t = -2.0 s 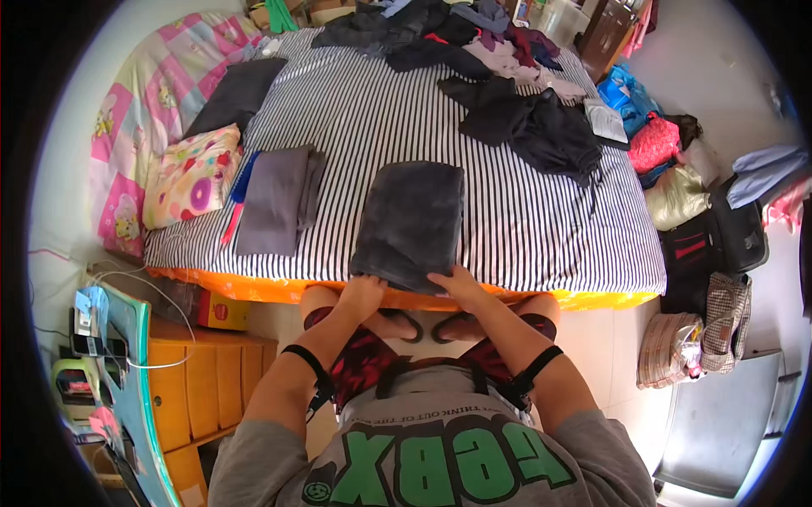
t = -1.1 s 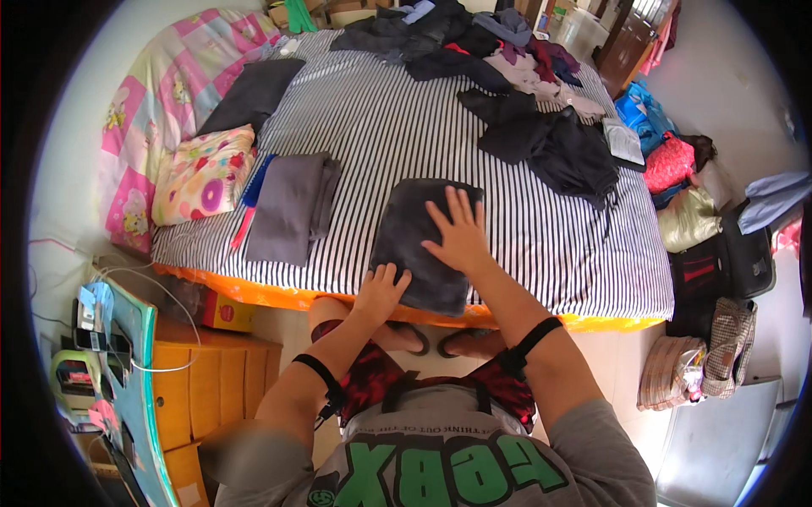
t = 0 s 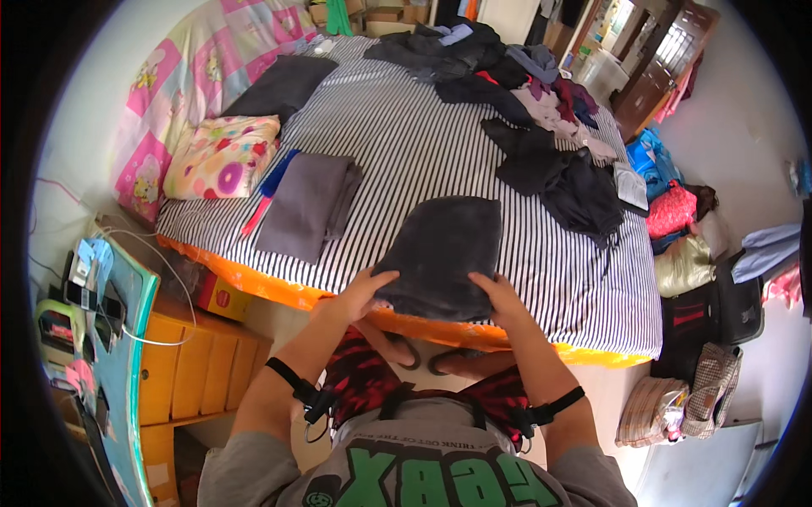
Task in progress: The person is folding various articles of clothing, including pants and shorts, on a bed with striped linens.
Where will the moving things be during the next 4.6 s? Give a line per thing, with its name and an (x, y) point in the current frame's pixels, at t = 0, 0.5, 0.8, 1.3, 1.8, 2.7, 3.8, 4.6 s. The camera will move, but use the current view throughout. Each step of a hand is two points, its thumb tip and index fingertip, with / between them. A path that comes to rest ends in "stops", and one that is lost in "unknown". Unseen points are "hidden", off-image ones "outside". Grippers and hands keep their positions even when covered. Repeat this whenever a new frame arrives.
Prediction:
folded dark gray fleece garment: (443, 259) (347, 162) (300, 158) (313, 180) (306, 186) stops
black sweatpants: (558, 179) (558, 179) (558, 179) (558, 179) (558, 179) (558, 179) (514, 237) (523, 255)
left hand: (396, 274)/(400, 270) (295, 187)/(299, 179) (252, 181)/(254, 172) (292, 175)/(278, 160) (338, 164)/(329, 148) (436, 290)/(443, 252) (447, 297)/(438, 271) (470, 301)/(471, 297)
right hand: (473, 272)/(472, 273) (382, 183)/(396, 169) (321, 187)/(336, 176) (331, 232)/(340, 238) (455, 272)/(455, 278) (520, 195)/(522, 192) (523, 262)/(539, 269) (534, 274)/(539, 252)

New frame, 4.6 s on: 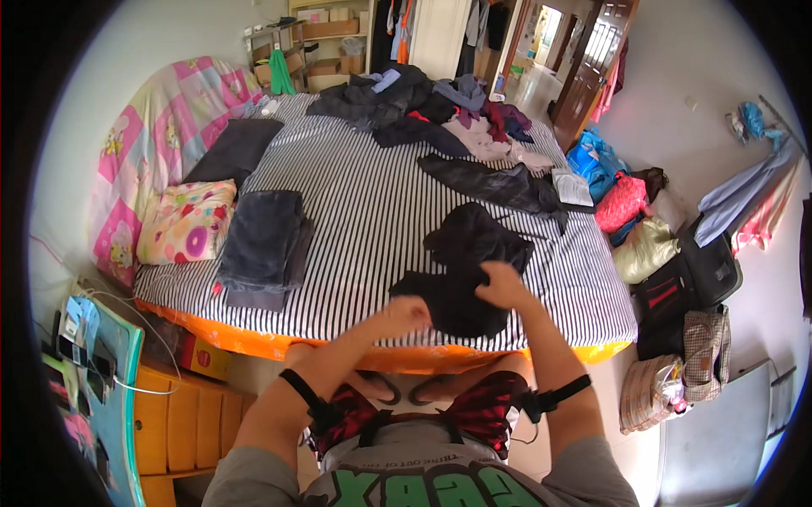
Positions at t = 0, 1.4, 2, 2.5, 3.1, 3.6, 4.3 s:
black sweatpants: (467, 273) (439, 282) (432, 283) (426, 287) (429, 267) (417, 263) (432, 274)
left hand: (424, 324)/(424, 319) (347, 326)/(344, 310) (331, 294)/(320, 285) (359, 247)/(343, 249) (344, 224)/(332, 219) (329, 221)/(312, 225) (322, 281)/(318, 278)
right hand: (479, 287)/(481, 266) (526, 327)/(525, 313) (543, 299)/(542, 303) (541, 278)/(568, 283) (587, 273)/(593, 269) (572, 270)/(575, 280) (539, 297)/(551, 291)

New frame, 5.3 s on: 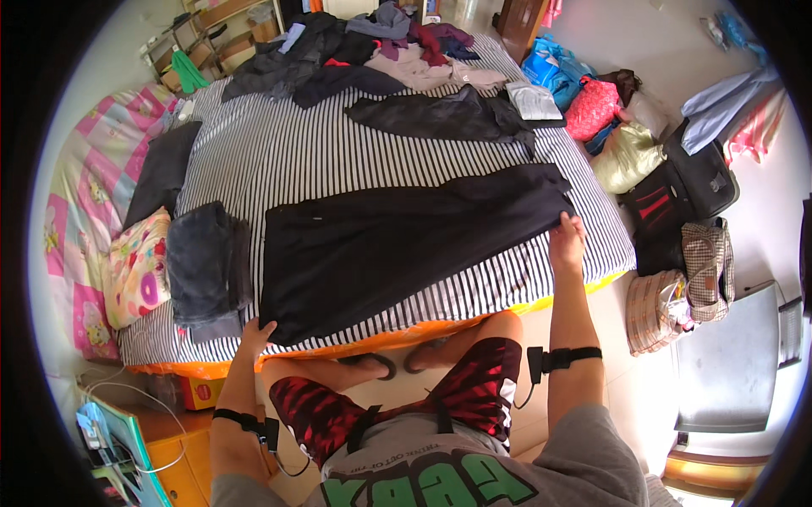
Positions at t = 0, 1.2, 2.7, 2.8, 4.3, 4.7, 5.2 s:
black sweatpants: (400, 247) (403, 258) (381, 252) (380, 251) (386, 250) stops
left hand: (274, 321)/(270, 318) (282, 327)/(270, 321) (259, 214)/(264, 215) (254, 215)/(259, 215) (284, 286)/(266, 279) (291, 300)/(270, 288) (292, 297)/(270, 288)
right hand: (564, 218)/(570, 225) (582, 251)/(579, 259) (559, 179)/(554, 180) (564, 176)/(559, 177) (557, 200)/(569, 202) (563, 189)/(563, 190) (489, 188)/(488, 175)

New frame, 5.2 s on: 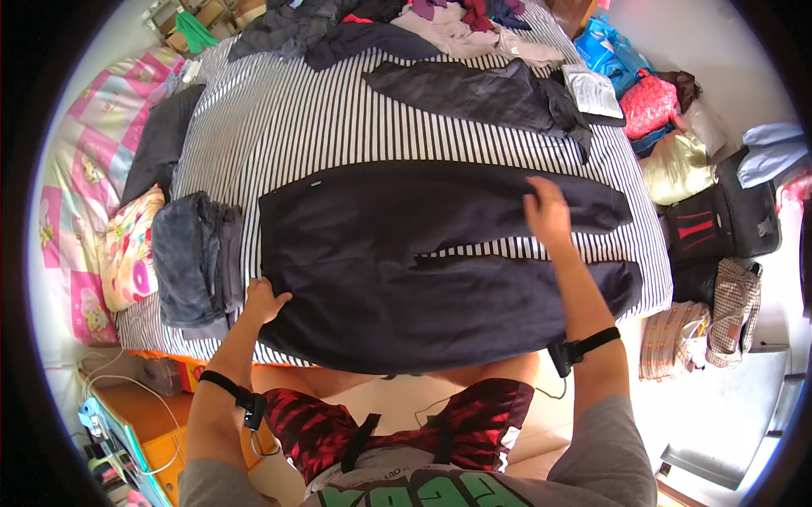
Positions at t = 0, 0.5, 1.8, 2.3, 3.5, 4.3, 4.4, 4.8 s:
black sweatpants: (400, 262) (407, 261) (427, 248) (421, 246) (421, 248) (418, 262) (417, 263) (427, 251)
left hand: (288, 297)/(265, 284) (288, 298)/(264, 288) (412, 244)/(407, 204) stops
right hand: (532, 197)/(534, 182) (535, 226)/(536, 225) (447, 227)/(441, 198) (548, 163)/(556, 155) (562, 178)/(577, 161) (616, 197)/(632, 197) (618, 196)/(631, 201) (621, 200)/(625, 203)

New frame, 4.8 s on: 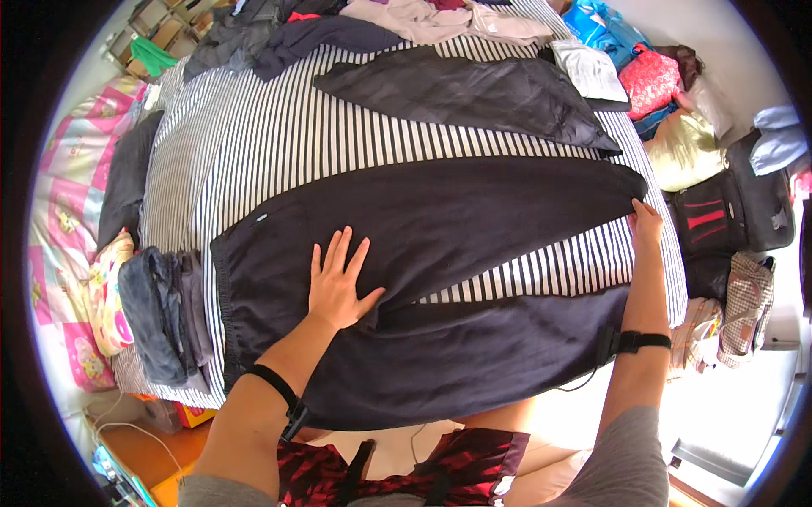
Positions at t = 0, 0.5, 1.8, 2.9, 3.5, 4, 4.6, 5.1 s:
black sweatpants: (400, 285) (400, 285) (391, 285) (383, 288) (367, 303) (367, 309) (379, 283) (365, 321)
right hand: (630, 201)/(634, 204) (458, 249)/(456, 212) (542, 169)/(552, 146) (469, 346)/(479, 311) (478, 385)/(475, 349) (507, 366)/(499, 341) (623, 336)/(623, 326) (644, 397)/(647, 392)

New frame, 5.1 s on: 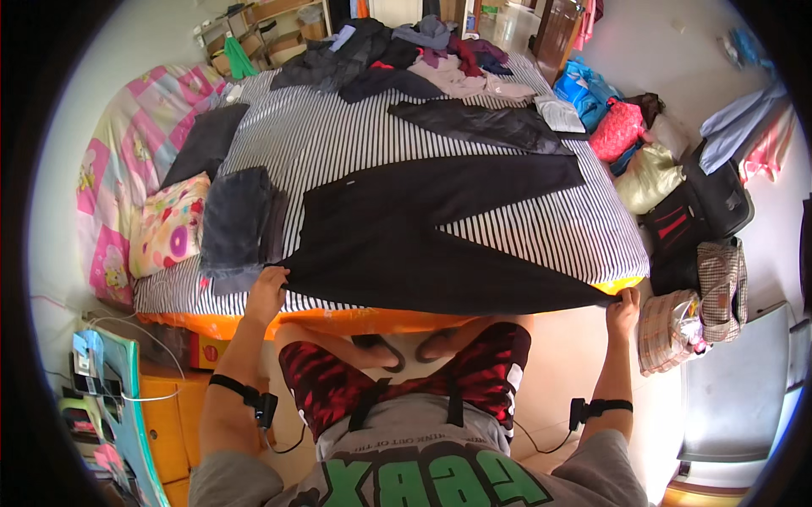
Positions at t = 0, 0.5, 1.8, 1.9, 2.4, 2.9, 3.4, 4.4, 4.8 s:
black sweatpants: (416, 234) (420, 251) (430, 226) (431, 220) (427, 221) (429, 240) (430, 262) (443, 251) (445, 253)
left hand: (278, 289)/(284, 280) (267, 304)/(274, 295) (298, 237)/(284, 233) (301, 249)/(291, 251) (305, 231)/(306, 227) (277, 243)/(271, 235) (389, 285)/(390, 270) (411, 287)/(415, 264) (419, 294)/(430, 286)
right hand: (619, 302)/(620, 296) (644, 351)/(648, 349) (562, 190)/(570, 189) (558, 196)/(561, 202) (565, 160)/(566, 157) (577, 249)/(577, 252) (578, 249)/(584, 251) (589, 233)/(597, 239) (596, 218)/(593, 225)

